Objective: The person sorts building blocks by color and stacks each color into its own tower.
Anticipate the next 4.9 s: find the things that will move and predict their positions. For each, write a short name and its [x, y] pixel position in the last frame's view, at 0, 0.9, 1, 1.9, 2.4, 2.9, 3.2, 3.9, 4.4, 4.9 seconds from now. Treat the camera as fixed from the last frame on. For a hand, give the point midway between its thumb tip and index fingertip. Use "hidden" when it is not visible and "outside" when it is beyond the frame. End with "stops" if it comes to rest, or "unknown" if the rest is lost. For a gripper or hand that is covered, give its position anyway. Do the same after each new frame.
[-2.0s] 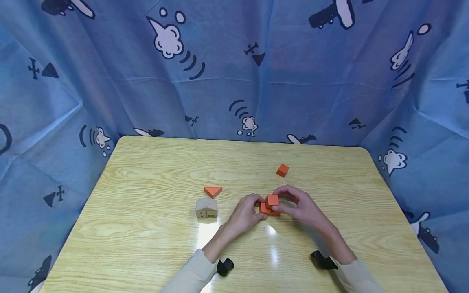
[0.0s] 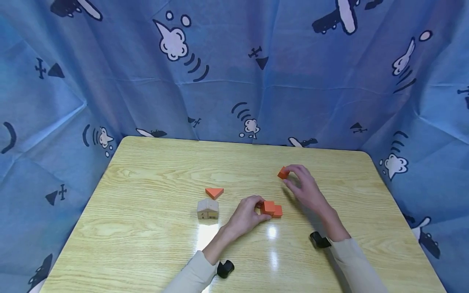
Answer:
orange cube block: [283, 173] [283, 180] [282, 183] [282, 199] [280, 207] stops
right hand: [291, 176] [288, 179] [288, 181] [290, 199] [287, 207] [285, 210] [284, 209] [276, 183] [258, 174] [239, 174]

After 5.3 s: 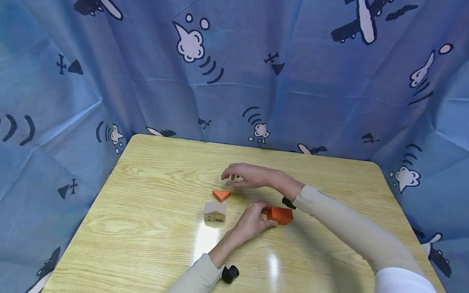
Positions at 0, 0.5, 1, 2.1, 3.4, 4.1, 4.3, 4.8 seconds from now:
orange triangular block: [221, 195] [220, 195] [221, 195] [234, 186] [258, 182] [277, 190] [280, 195] [284, 206]
right hand: [235, 184] [230, 192] [228, 198] [239, 193] [264, 184] [282, 190] [286, 195] [291, 204]

